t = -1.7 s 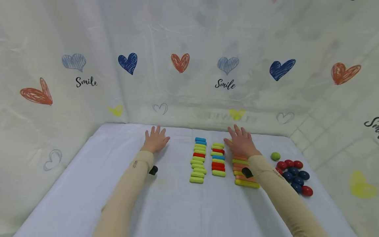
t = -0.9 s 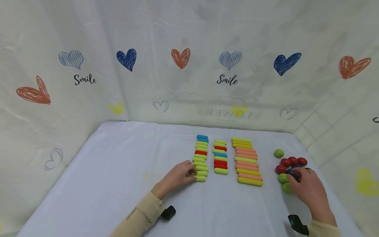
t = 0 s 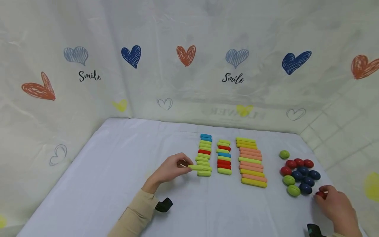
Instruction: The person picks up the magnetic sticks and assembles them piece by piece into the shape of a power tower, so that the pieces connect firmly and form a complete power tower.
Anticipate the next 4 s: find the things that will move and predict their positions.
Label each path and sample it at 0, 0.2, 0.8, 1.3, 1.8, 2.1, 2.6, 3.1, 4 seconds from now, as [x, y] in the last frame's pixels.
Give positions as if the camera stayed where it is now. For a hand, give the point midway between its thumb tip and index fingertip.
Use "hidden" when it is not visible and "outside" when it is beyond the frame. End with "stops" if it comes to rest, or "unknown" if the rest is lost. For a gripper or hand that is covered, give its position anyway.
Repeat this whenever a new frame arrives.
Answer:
short lime green stick: [200, 168] [196, 159] [205, 165] [205, 181] [197, 193] [187, 191] [186, 188] [195, 195] [194, 192]
red ball: [321, 196] [304, 178] [219, 167] [212, 168] [197, 178] [182, 178] [180, 176] [186, 184] [185, 182]
green ball: [293, 191] [293, 191] [293, 191] [293, 191] [293, 191] [292, 188] [276, 193] [212, 201] [205, 198]
left hand: [197, 168] [195, 160] [206, 165] [213, 173] [203, 181] [189, 181] [186, 179] [192, 187] [191, 184]
right hand: [329, 197] [306, 179] [223, 167] [218, 169] [254, 174] [298, 188] [279, 195] [215, 202] [209, 199]

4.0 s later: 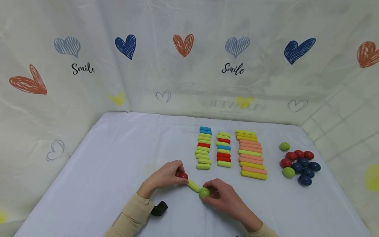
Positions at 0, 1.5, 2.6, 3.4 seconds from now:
short lime green stick: [194, 186] [196, 176] [192, 186] [193, 182]
green ball: [204, 193] [208, 177] [201, 196] [204, 191]
short lime green stick: [224, 164] [224, 164] [222, 173] [211, 180]
right hand: [208, 193] [215, 179] [226, 176] [216, 181]

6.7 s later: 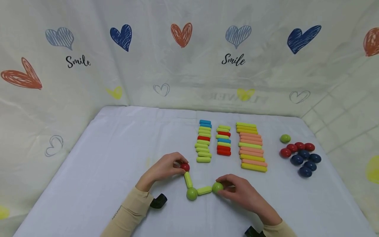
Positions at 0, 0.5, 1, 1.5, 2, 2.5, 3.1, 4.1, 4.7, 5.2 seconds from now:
short lime green stick: [188, 180] [188, 181] [188, 178] [188, 175] [188, 172] [182, 180] [181, 183] [185, 181] [192, 177] [194, 183]
red ball: [185, 167] [186, 163] [186, 159] [185, 156] [194, 161] [192, 168] hidden hidden [188, 165] [190, 170]
green ball: [192, 194] [190, 195] [187, 190] [184, 185] [181, 181] [175, 187] [177, 191] [188, 193] [197, 191] [198, 197]
short lime green stick: [204, 191] [203, 192] [201, 182] [198, 178] [191, 189] [182, 196] [189, 197] [198, 182] [204, 180] [207, 185]
green ball: [217, 188] [215, 187] [214, 183] [210, 177] [202, 198] [190, 210] [202, 205] [205, 173] [211, 169] [214, 175]
short lime green stick: [204, 160] [204, 160] [204, 160] [204, 160] [204, 161] [204, 172] [197, 176] [194, 170] [200, 168] [202, 173]
left hand: [191, 169] [200, 183] [203, 185] [200, 181] [197, 168] [201, 170] [199, 174] [198, 170] [193, 166] [195, 171]
right hand: [222, 187] [220, 187] [219, 183] [215, 177] [212, 167] [209, 174] [207, 188] [211, 174] [233, 163] [229, 157]

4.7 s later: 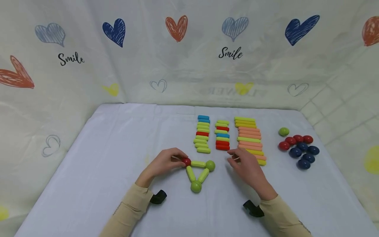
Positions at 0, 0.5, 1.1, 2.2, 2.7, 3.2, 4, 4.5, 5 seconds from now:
short lime green stick: [191, 174] [193, 179] [185, 173] [180, 172] [172, 164] [176, 169] [186, 173] [190, 176] [191, 176]
red ball: [187, 162] [189, 167] [182, 162] [176, 161] [165, 157] [165, 165] [175, 179] [181, 187] [184, 188]
green ball: [196, 187] [198, 193] [190, 187] [184, 185] [180, 173] [188, 173] [197, 167] stops
short lime green stick: [203, 176] [206, 181] [198, 175] [193, 174] [183, 161] [184, 159] [185, 161] [185, 164] [185, 165]
green ball: [210, 165] [213, 172] [205, 166] [200, 165] [186, 151] [181, 150] [176, 155] [174, 163] [174, 164]
short lime green stick: [198, 164] [201, 170] [193, 164] [188, 162] [175, 154] [174, 158] [175, 166] [177, 174] [178, 176]
short red stick: [223, 147] [221, 147] [211, 154] [200, 158] [185, 144] [180, 144] [174, 150] [171, 158] [170, 161]
short lime green stick: [203, 150] [203, 150] [203, 150] [202, 150] [204, 153] [188, 165] [195, 161] stops
short lime green stick: [201, 145] [201, 145] [201, 145] [201, 145] [201, 145] [201, 145] [200, 147] [200, 146] [208, 157]
left hand: [191, 163] [194, 167] [188, 162] [182, 160] [171, 157] [172, 166] [177, 156] [181, 163] [180, 166]
right hand: [232, 158] [228, 153] [216, 156] [207, 151] [209, 155] [194, 167] [207, 150] [207, 153] [210, 160]

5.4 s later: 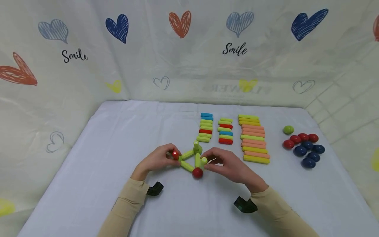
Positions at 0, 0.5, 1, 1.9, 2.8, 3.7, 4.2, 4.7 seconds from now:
red ball: [197, 173] [199, 174] [200, 174] [209, 175] [214, 175] [204, 161] [208, 162] [208, 162]
green ball: [198, 150] [198, 150] [197, 151] [197, 152] [198, 155] [181, 155] [185, 157] [185, 157]
short lime green stick: [187, 155] [188, 156] [188, 157] [191, 161] [193, 165] [184, 167] [188, 169] [188, 169]
green ball: [178, 159] [179, 161] [179, 161] [183, 173] [187, 179] [187, 181] [193, 183] [193, 182]
short lime green stick: [187, 166] [188, 168] [188, 168] [196, 173] [200, 176] [197, 170] [202, 170] [202, 170]
short red stick: [176, 155] [176, 158] [176, 158] [183, 168] [188, 174] [189, 176] [195, 177] [195, 177]
short lime green stick: [197, 145] [196, 146] [197, 146] [197, 146] [197, 149] [179, 151] [184, 152] [184, 152]
short lime green stick: [204, 162] [201, 166] [201, 167] [210, 167] [214, 168] [203, 155] [207, 155] [208, 157]
dark blue ball: [308, 163] [308, 163] [308, 163] [308, 163] [308, 163] [310, 163] [239, 154] [208, 148]
left hand: [184, 161] [184, 163] [185, 164] [186, 172] [202, 155] [186, 157] [190, 159] [190, 159]
right hand: [208, 163] [206, 168] [204, 150] [219, 144] [241, 145] [317, 165] [244, 153] [213, 150]

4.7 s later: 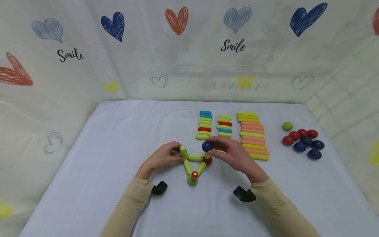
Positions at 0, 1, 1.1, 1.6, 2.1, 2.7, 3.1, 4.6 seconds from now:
short lime green stick: [195, 158] [196, 158] [196, 158] [196, 158] [196, 158] [195, 158] [195, 158] [193, 166]
red ball: [207, 160] [208, 160] [208, 160] [208, 161] [208, 161] hidden hidden [190, 154]
green ball: [185, 155] [185, 156] [185, 156] [185, 156] [186, 155] [185, 155] [185, 156] [196, 179]
short lime green stick: [188, 167] [189, 168] [189, 168] [189, 168] [189, 168] [188, 167] [189, 168] [205, 169]
green ball: [192, 180] [194, 181] [194, 181] [194, 182] [194, 181] [194, 181] [194, 182] [213, 161]
short lime green stick: [201, 169] [202, 169] [202, 169] [202, 169] [203, 168] hidden hidden [201, 157]
short red stick: [195, 176] [196, 176] [196, 176] [196, 176] [196, 176] [196, 177] [196, 178] [214, 155]
short lime green stick: [183, 151] [184, 152] [183, 152] [183, 152] [184, 151] [183, 151] [183, 151] [197, 174]
short lime green stick: [207, 155] [208, 155] [208, 155] [208, 155] [208, 155] [208, 154] [208, 154] [188, 152]
dark blue ball: [207, 147] [209, 147] [208, 147] [208, 147] [208, 146] [208, 146] [208, 146] [188, 146]
dark blue ball: [314, 154] [311, 151] [311, 151] [310, 148] [298, 144] [202, 168] [199, 170] [214, 146]
right hand: [212, 148] [314, 159] [314, 159] [318, 146] [293, 143] [208, 170] [205, 173] [263, 147]

